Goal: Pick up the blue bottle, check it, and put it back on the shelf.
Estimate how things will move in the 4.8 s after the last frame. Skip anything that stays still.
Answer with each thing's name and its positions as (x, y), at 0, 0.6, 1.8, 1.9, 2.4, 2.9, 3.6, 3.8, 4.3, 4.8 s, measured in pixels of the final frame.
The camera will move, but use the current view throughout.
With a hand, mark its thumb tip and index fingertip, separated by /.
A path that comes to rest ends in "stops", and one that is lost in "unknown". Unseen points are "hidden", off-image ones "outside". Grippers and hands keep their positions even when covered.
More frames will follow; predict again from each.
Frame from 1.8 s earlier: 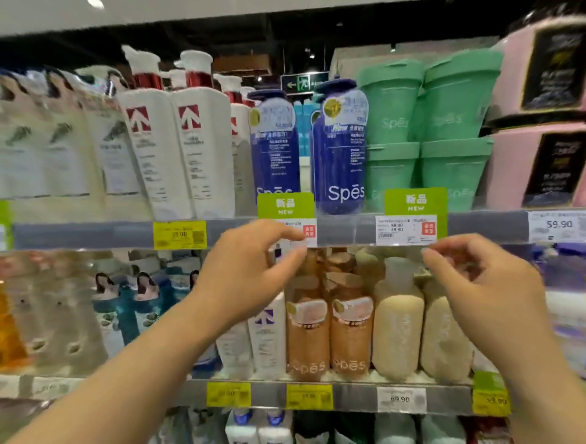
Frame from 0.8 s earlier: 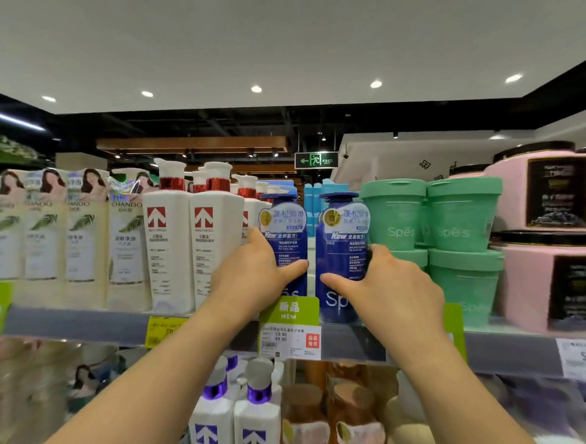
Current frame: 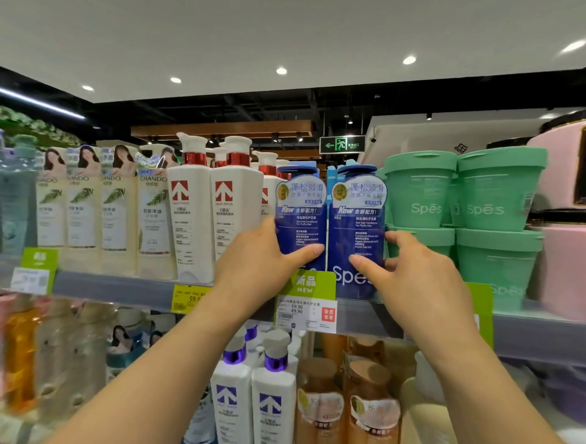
dark blue Spes bottle: (357, 233) (323, 232) hidden hidden hidden hidden hidden hidden hidden hidden
left hand: (325, 246)/(289, 221) (198, 262)/(193, 243) (60, 357)/(70, 331) (61, 351)/(67, 324) (105, 333)/(73, 342) (104, 337)/(60, 345) (81, 338)/(77, 314) (52, 342)/(58, 323) outside outside
right hand: (348, 252)/(383, 228) (246, 268)/(255, 244) (152, 373)/(158, 366) (162, 369)/(168, 361) (140, 356)/(131, 351) (193, 328)/(197, 336) (201, 342)/(202, 347) (152, 339)/(159, 323) (5, 362)/(19, 351) outside

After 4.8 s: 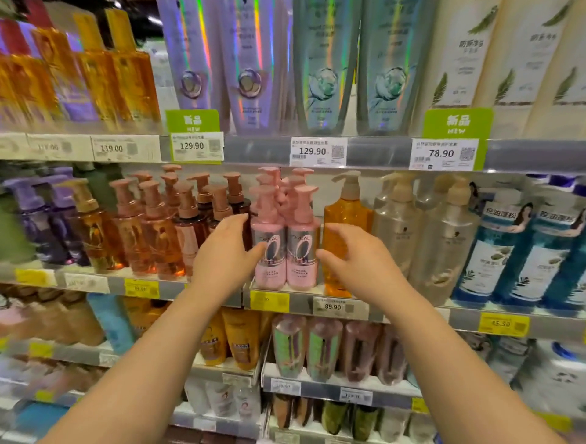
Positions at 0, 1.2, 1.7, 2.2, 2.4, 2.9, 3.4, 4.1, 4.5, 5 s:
left hand: (264, 240)/(243, 210) (284, 232)/(261, 208) (279, 232)/(258, 202) (277, 233)/(257, 206) (256, 238)/(241, 214) (196, 223)/(173, 216) (195, 225)/(176, 221) (118, 211)/(106, 190) (126, 213)/(113, 220) (99, 207)/(106, 197)
right hand: (317, 251)/(323, 221) (289, 231)/(290, 219) (285, 232)/(291, 217) (280, 234)/(281, 206) (292, 228)/(293, 216) (219, 231)/(230, 207) (206, 218)/(234, 199) (131, 210)/(160, 195) (129, 215)/(166, 211) (133, 207)/(173, 193)

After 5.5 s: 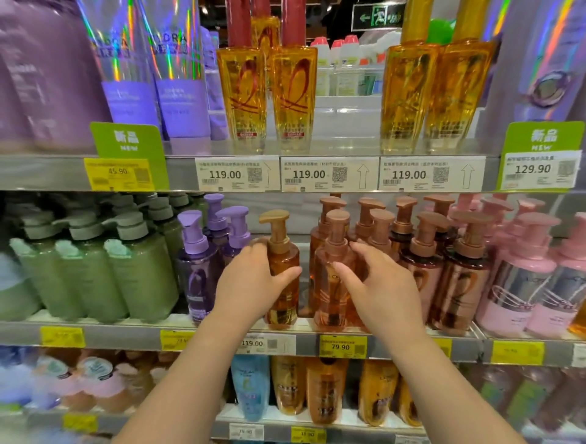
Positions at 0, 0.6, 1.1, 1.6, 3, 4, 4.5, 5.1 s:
amber bottle with gold pump: (281, 276) (295, 276) (296, 271) (296, 271) (296, 271) (296, 271) (296, 271) hidden
left hand: (301, 265)/(275, 244) (319, 264)/(292, 248) (194, 252)/(166, 236) (212, 266)/(187, 247) (87, 263)/(82, 241) (48, 249)/(18, 243) outside outside
right hand: (336, 261)/(352, 237) (333, 264)/(351, 240) (241, 266)/(260, 243) (217, 245)/(241, 250) (148, 271)/(166, 267) (114, 254)/(157, 243) (87, 245)/(124, 239) outside

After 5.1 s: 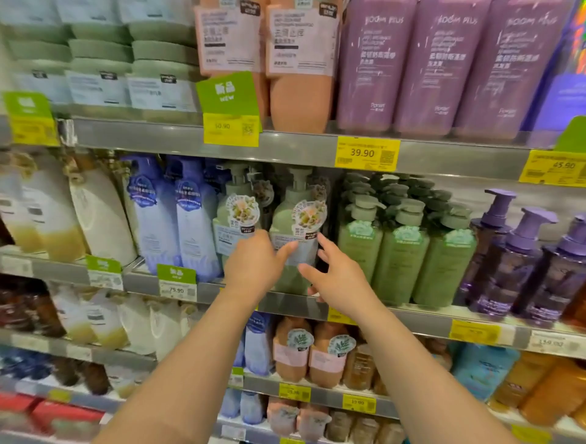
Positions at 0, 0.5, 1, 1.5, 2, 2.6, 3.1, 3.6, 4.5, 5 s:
left hand: (296, 239)/(267, 250) (266, 223)/(244, 219) (260, 227)/(220, 228) (240, 230)/(208, 245) (157, 208)/(147, 221) (165, 213)/(148, 231) (147, 220)/(153, 228) (76, 186)/(53, 175) (104, 215)/(85, 209) (103, 214)/(87, 209)
right hand: (300, 262)/(321, 227) (305, 258)/(329, 229) (289, 239)/(317, 225) (296, 234)/(318, 238) (193, 225)/(207, 203) (173, 215)/(195, 192) (181, 215)/(212, 195) (111, 211)/(115, 208) (89, 221)/(100, 214) (83, 224)/(94, 218)

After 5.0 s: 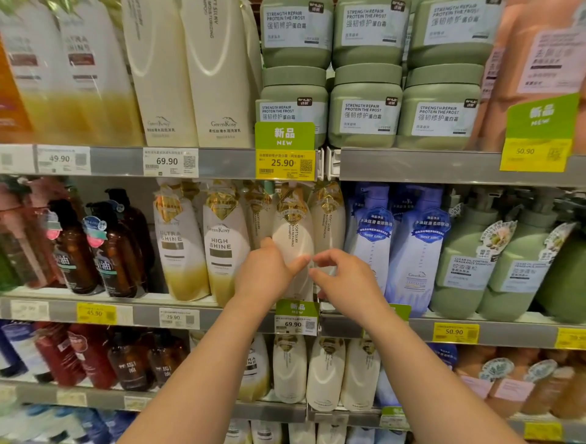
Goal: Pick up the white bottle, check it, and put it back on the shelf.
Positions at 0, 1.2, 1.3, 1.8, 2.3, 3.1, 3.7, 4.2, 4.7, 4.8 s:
white pump bottle with gold collar: (294, 242) (290, 253) (285, 255) (270, 260) (273, 259) (285, 251) (323, 243) (323, 252) (324, 263) (324, 263)
white pump bottle with green collar: hidden hidden hidden hidden hidden (360, 246) (366, 258) (316, 239) (298, 250) (295, 249)
left hand: (307, 252)/(269, 248) (314, 239)/(284, 209) (310, 242)/(279, 209) (286, 241)/(249, 212) (289, 242)/(253, 211) (306, 229)/(276, 214) (333, 216)/(324, 206) (266, 223)/(273, 216) (270, 245)/(279, 239) (273, 246)/(276, 238)
right hand: (309, 267)/(309, 258) (323, 211)/(327, 206) (318, 206)/(324, 203) (314, 214)/(323, 218) (291, 217)/(314, 204) (343, 249)/(381, 216) (358, 256)/(375, 214) (305, 240)/(321, 196) (280, 240)/(303, 218) (276, 236)/(306, 225)

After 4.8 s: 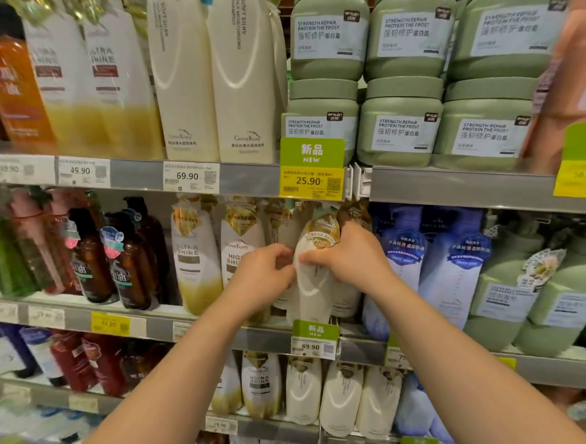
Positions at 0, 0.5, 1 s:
left hand: (294, 264)/(297, 255) (309, 264)/(293, 258) (304, 282)/(289, 257)
right hand: (298, 256)/(330, 245) (300, 251)/(324, 251) (303, 268)/(325, 255)

